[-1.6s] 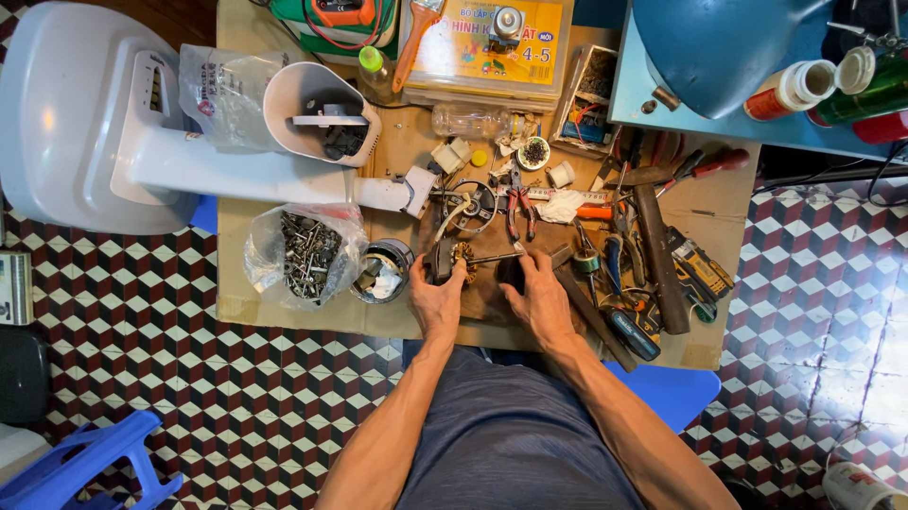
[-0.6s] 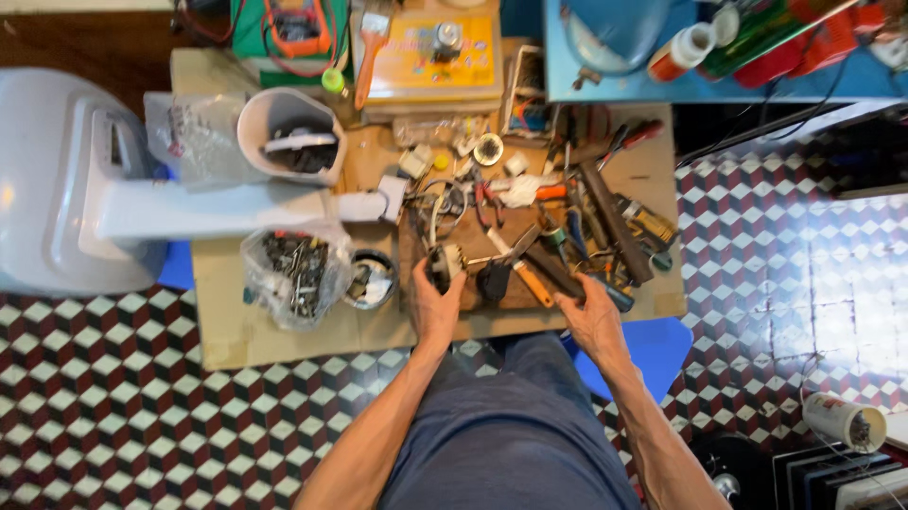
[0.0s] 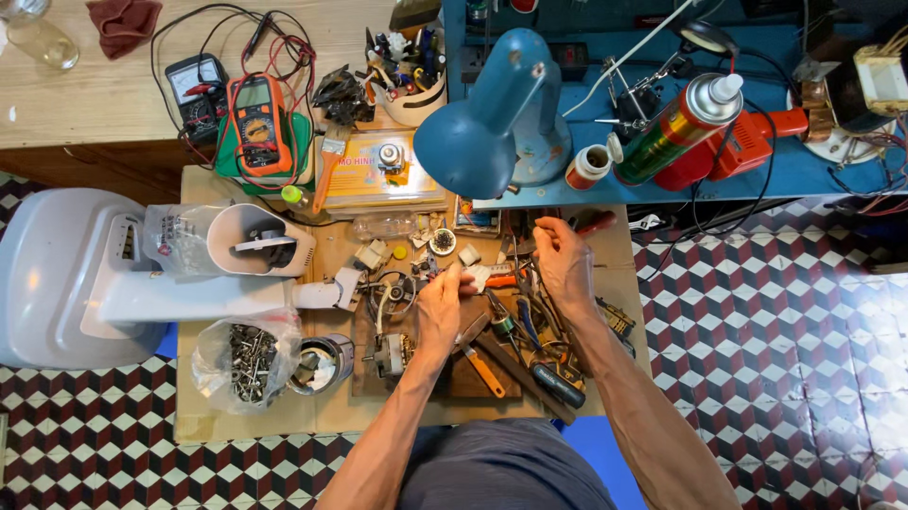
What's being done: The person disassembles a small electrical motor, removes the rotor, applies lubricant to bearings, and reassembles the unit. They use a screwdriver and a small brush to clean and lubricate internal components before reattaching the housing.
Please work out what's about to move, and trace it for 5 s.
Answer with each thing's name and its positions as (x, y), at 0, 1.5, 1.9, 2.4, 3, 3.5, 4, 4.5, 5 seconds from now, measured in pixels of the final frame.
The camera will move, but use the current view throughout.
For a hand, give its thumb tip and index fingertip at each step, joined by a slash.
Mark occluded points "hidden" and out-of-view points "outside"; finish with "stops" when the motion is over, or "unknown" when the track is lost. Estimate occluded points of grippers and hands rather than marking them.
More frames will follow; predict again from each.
white flip-top bottle with red label: (589, 166) (591, 164) (555, 250) (536, 255) (539, 248) (596, 160) (587, 161) stops
left hand: (455, 266)/(468, 267) (547, 177)/(551, 169) (538, 208)/(581, 211) (494, 203)/(530, 202) (469, 211)/(505, 192) (462, 199)/(499, 181) (444, 206)/(493, 188) stops
right hand: (537, 231)/(538, 225) (571, 164)/(605, 141) (572, 261)/(563, 226) (536, 272)/(536, 217) (514, 259)/(543, 209) (569, 167)/(609, 140) (483, 242)/(492, 230) (489, 242)/(490, 229) (491, 230)/(497, 212)

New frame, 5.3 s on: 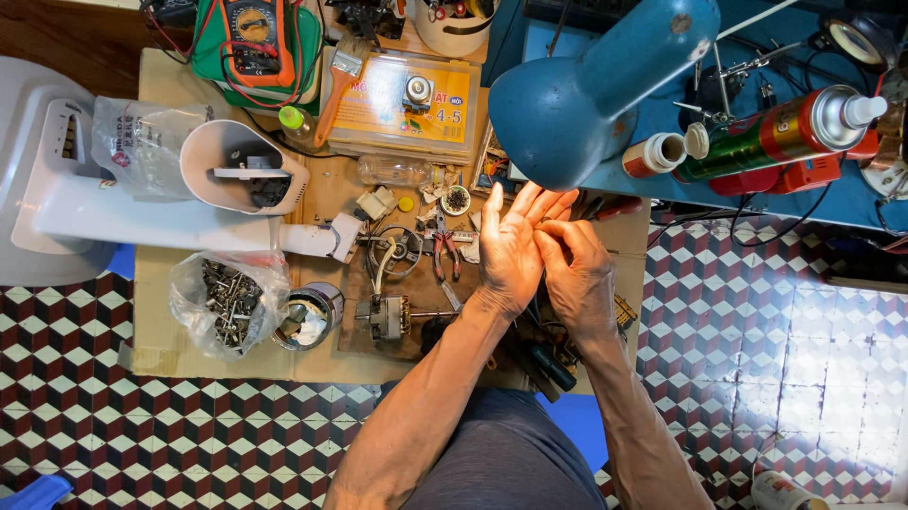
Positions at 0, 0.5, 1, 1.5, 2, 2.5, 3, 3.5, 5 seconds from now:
white flip-top bottle with red label: (654, 154) (654, 154) (654, 154) (654, 154) (654, 154) (654, 154) (654, 154) (654, 154) (566, 268)
left hand: (493, 184)/(555, 168) (518, 202)/(537, 189) (540, 218)/(549, 211) (525, 230)/(529, 231) (517, 231)/(521, 233) (530, 222)/(532, 217) (514, 207)/(531, 223) (499, 227)/(508, 223) (534, 218)/(557, 218)
right hand: (541, 235)/(544, 228) (566, 226)/(556, 221) (575, 223)/(566, 218) (602, 187)/(601, 188) (604, 178)/(600, 181) (581, 221)/(575, 222) (588, 223)/(583, 224) (537, 191)/(533, 197) (551, 286)/(572, 240)

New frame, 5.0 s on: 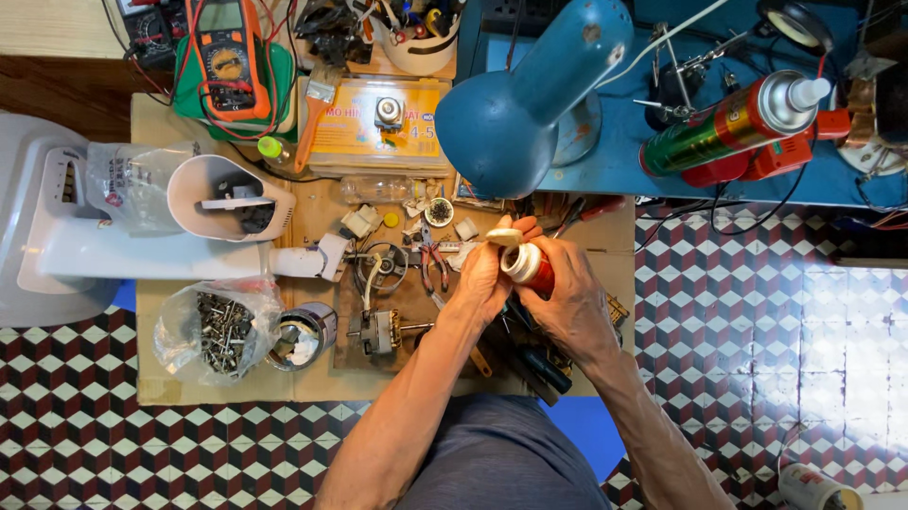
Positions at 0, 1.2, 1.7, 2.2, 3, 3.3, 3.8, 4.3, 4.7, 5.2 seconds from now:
white flip-top bottle with red label: (531, 268) (559, 254) (616, 159) stops
left hand: (503, 222)/(528, 222) (481, 213)/(516, 196) (478, 204)/(522, 190) (464, 200)/(520, 183) (466, 200)/(523, 182) (466, 202)/(519, 182) (465, 201)/(519, 182) (465, 204)/(518, 184) stops
right hand: (519, 286)/(535, 240) (532, 271)/(561, 233) (590, 170)/(649, 141) (511, 251)/(513, 238) (501, 254)/(510, 239) (508, 251)/(513, 239) (496, 251)/(505, 243) (511, 251)/(513, 248) (516, 250)/(520, 248) (518, 246)/(508, 243)

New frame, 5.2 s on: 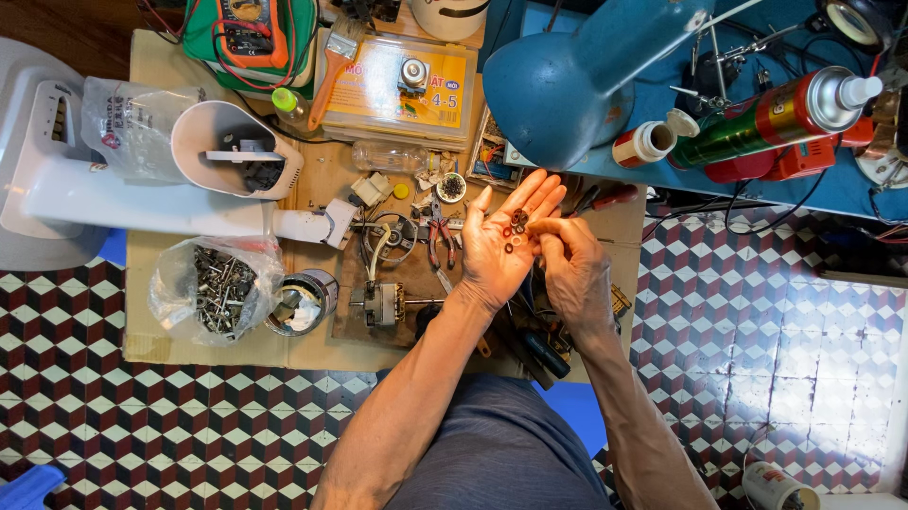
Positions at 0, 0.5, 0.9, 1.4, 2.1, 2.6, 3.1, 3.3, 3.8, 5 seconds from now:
left hand: (484, 186)/(543, 170) (486, 186)/(543, 170) (493, 191)/(532, 176) (526, 214)/(534, 221) (523, 214)/(524, 218) (526, 217)/(527, 219) (531, 216)/(538, 215) (533, 218)/(540, 223) (504, 195)/(542, 191) (701, 125)/(684, 112)
right hand: (546, 233)/(534, 229) (526, 233)/(531, 226) (537, 228)/(531, 229) (552, 220)/(545, 220) (556, 220)/(553, 213) (552, 220)/(545, 217) (547, 222)/(545, 211) (550, 219)/(550, 213) (617, 218)/(622, 214) (666, 179)/(682, 145)

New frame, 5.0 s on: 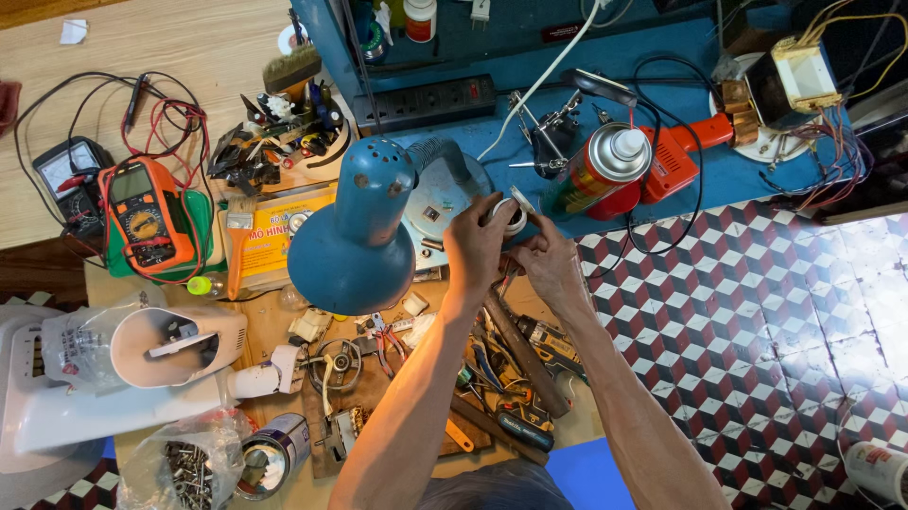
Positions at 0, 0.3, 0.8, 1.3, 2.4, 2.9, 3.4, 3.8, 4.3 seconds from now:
white flip-top bottle with red label: (509, 220) (504, 229) (508, 292) (456, 334) (463, 318) (525, 230) (523, 213) stops
left hand: (511, 204)/(503, 193) (498, 217)/(502, 204) (493, 293)/(495, 278) (345, 321)/(393, 306) (460, 367)/(444, 303) (541, 252)/(522, 214) (454, 343)/(447, 315) (425, 436)/(424, 417) outside/(392, 498)
right hand: (516, 249)/(522, 214) (525, 254)/(528, 229) (519, 261)/(508, 260) (456, 318)/(463, 300) (470, 296)/(465, 284) (560, 289)/(561, 279) (500, 337)/(493, 327) (452, 417)/(444, 398) (425, 489)/(418, 482)

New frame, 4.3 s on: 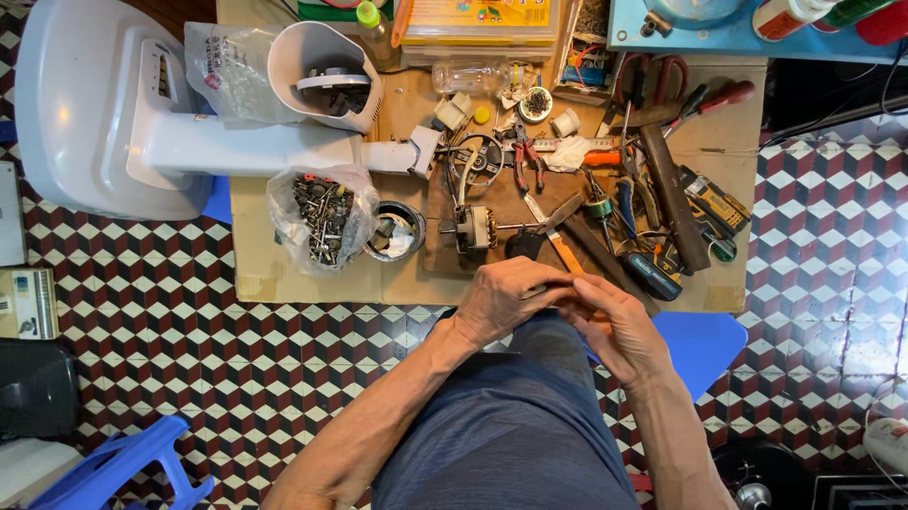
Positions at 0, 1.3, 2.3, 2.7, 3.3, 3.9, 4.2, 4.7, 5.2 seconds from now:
small electric motor with shaft: (474, 228) (469, 220) (477, 201) (481, 199) stops
left hand: (564, 291)/(566, 275) (495, 227)/(441, 216) (493, 209)/(479, 211) (499, 207)/(480, 204) stops
right hand: (586, 282)/(571, 278) (560, 214)/(558, 214) (562, 185)/(557, 182) (558, 190)/(554, 186) (555, 193)/(550, 188) (552, 200)/(551, 176) (555, 197)/(548, 182) (553, 202)/(543, 182) (535, 200)/(530, 179)

